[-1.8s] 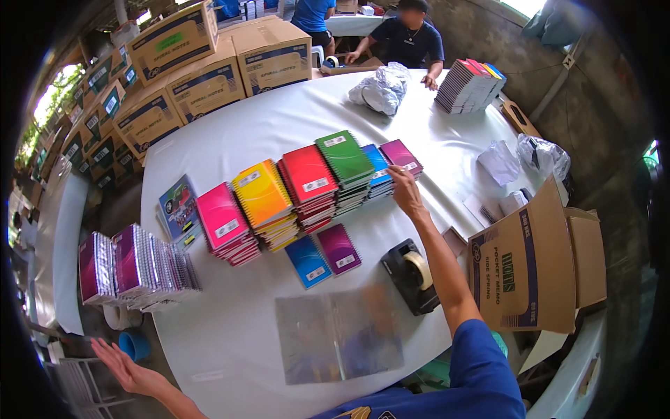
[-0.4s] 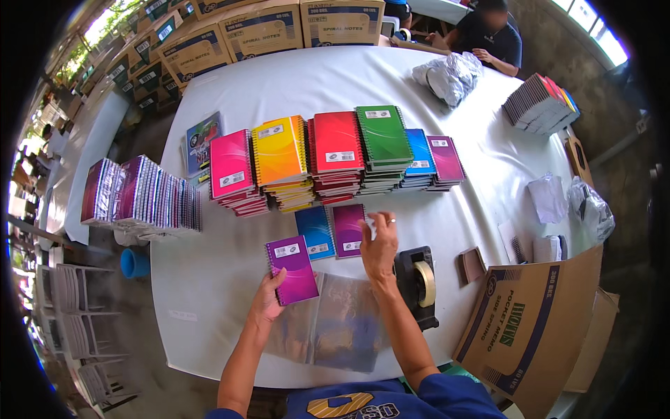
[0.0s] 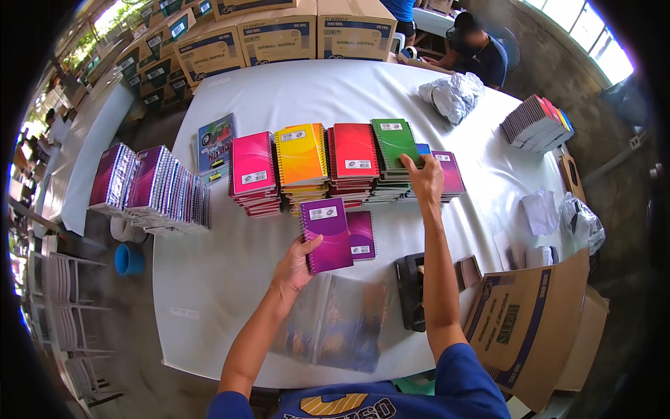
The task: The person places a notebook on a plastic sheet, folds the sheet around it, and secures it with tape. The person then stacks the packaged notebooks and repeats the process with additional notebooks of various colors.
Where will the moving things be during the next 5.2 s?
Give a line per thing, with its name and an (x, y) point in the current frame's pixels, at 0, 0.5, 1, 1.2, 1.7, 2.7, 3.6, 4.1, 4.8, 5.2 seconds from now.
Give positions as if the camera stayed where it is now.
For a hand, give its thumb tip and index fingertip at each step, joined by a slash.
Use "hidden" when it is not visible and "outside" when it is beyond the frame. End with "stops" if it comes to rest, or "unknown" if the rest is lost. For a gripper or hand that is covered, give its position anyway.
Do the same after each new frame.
stack of assorted spiral notebooks: (327, 235) (350, 243) (334, 237) (334, 238) (315, 250) (257, 245) (256, 252) (269, 253) (313, 252) (322, 244)
green spiral notebook: (396, 144) (354, 234) (334, 235) (334, 238) (329, 252) hidden hidden hidden hidden hidden
red spiral notebook: (354, 150) (354, 150) (350, 146) (352, 148) (296, 247) hidden hidden hidden hidden hidden
yellow spiral notebook: (300, 153) (300, 153) (300, 153) (300, 153) (300, 153) (250, 244) hidden hidden hidden hidden
pink spiral notebook: (252, 162) (252, 162) (252, 162) (252, 162) (252, 162) (248, 165) (250, 251) hidden hidden hidden
pink spiral notebook: hidden hidden hidden hidden hidden hidden (249, 162) (263, 250) hidden hidden
yellow spiral notebook: hidden hidden hidden hidden hidden (296, 150) (296, 150) (296, 150) (301, 244) (321, 240)
left hand: (321, 233)/(329, 225) (322, 222)/(359, 220) (324, 234)/(332, 227) (323, 235)/(332, 227) (282, 231)/(310, 225) (241, 244)/(257, 234) (236, 248)/(252, 238) (243, 248)/(268, 237) (269, 233)/(313, 231) (291, 235)/(322, 229)
right hand: (404, 160)/(422, 157) (350, 212)/(336, 205) (375, 164)/(359, 151) (374, 171)/(350, 162) (322, 211)/(299, 214) (272, 192)/(252, 176) (257, 195)/(243, 177) (279, 218)/(256, 220) (319, 216)/(300, 219) (374, 175)/(357, 163)

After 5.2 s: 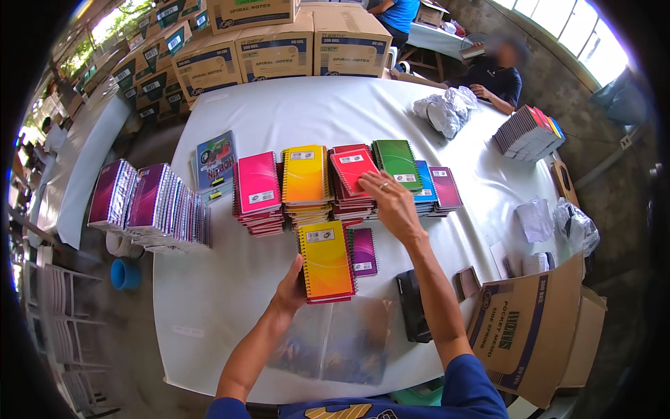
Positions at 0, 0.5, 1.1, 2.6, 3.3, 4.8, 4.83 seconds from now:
stack of assorted spiral notebooks: (327, 263) (358, 250) (374, 254) (353, 321) (328, 329) stops
red spiral notebook: (356, 171) (358, 241) (376, 246) hidden hidden hidden hidden
green spiral notebook: (397, 163) (397, 163) (413, 163) (368, 306) hidden hidden hidden
left hand: (297, 255)/(325, 248) (328, 245)/(349, 239) (339, 243)/(363, 241) (344, 352)/(341, 295) (320, 345)/(319, 296) (314, 333)/(318, 304) (313, 333)/(317, 304)
right hand: (376, 194)/(360, 183) (387, 170)/(392, 151) (424, 156)/(417, 144) (368, 337)/(369, 296) (326, 345)/(352, 315) stops

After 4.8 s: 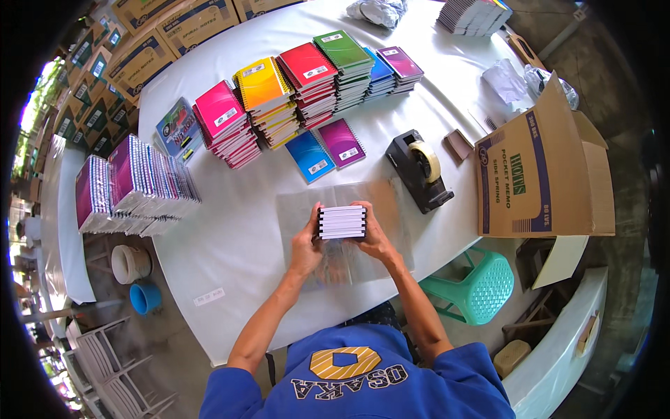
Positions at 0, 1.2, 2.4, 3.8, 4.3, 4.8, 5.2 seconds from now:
clear plastic sheet: (343, 243) (343, 243) (346, 230) stops
left hand: (327, 237)/(319, 203) (332, 233)/(327, 226) (303, 247)/(306, 229) (347, 232)/(317, 206) (341, 234)/(316, 210) (336, 233)/(316, 213) (334, 234)/(316, 212)
right hand: (345, 241)/(352, 205) (348, 233)/(364, 229) (407, 241)/(410, 238) (342, 282)/(337, 275) (360, 198)/(348, 168) (368, 310)/(355, 306) (354, 199)/(346, 190)

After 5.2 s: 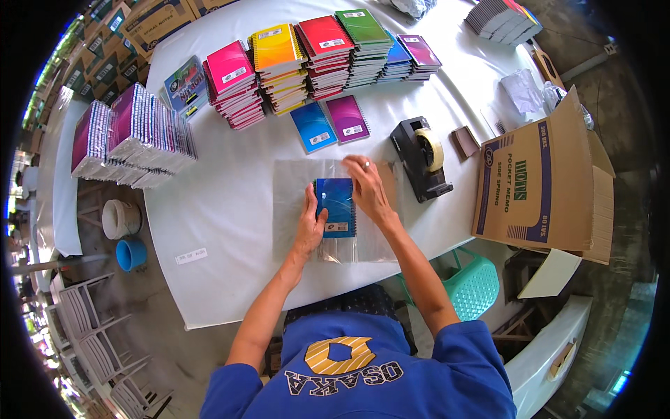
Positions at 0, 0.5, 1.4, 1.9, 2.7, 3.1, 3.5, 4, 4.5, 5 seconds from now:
left hand: (326, 208)/(311, 184) (322, 212)/(306, 186) (329, 210)/(314, 182) (294, 241)/(277, 217) (314, 255)/(313, 232) (313, 220)/(303, 199) (316, 204)/(306, 196) (314, 215)/(308, 208) (317, 222)/(310, 218) (287, 229)/(276, 215)
right hand: (351, 176)/(344, 164) (336, 228)/(332, 219) (360, 145)/(358, 138) (342, 227)/(333, 217) (323, 229)/(323, 223) (321, 222)/(324, 222) (323, 239)/(325, 234) (319, 244)/(324, 240) (317, 245)/(329, 242) (325, 244)/(337, 244)

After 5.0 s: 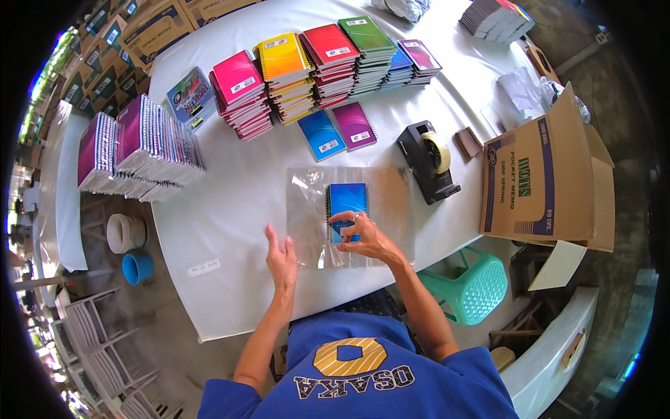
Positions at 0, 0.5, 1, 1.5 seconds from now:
left hand: (299, 237)/(287, 223) (326, 207)/(343, 202) (330, 207)/(347, 201) (339, 208)/(357, 201)
right hand: (339, 250)/(349, 249) (338, 251)/(346, 246) (359, 242)/(340, 231) (362, 243)/(339, 234)

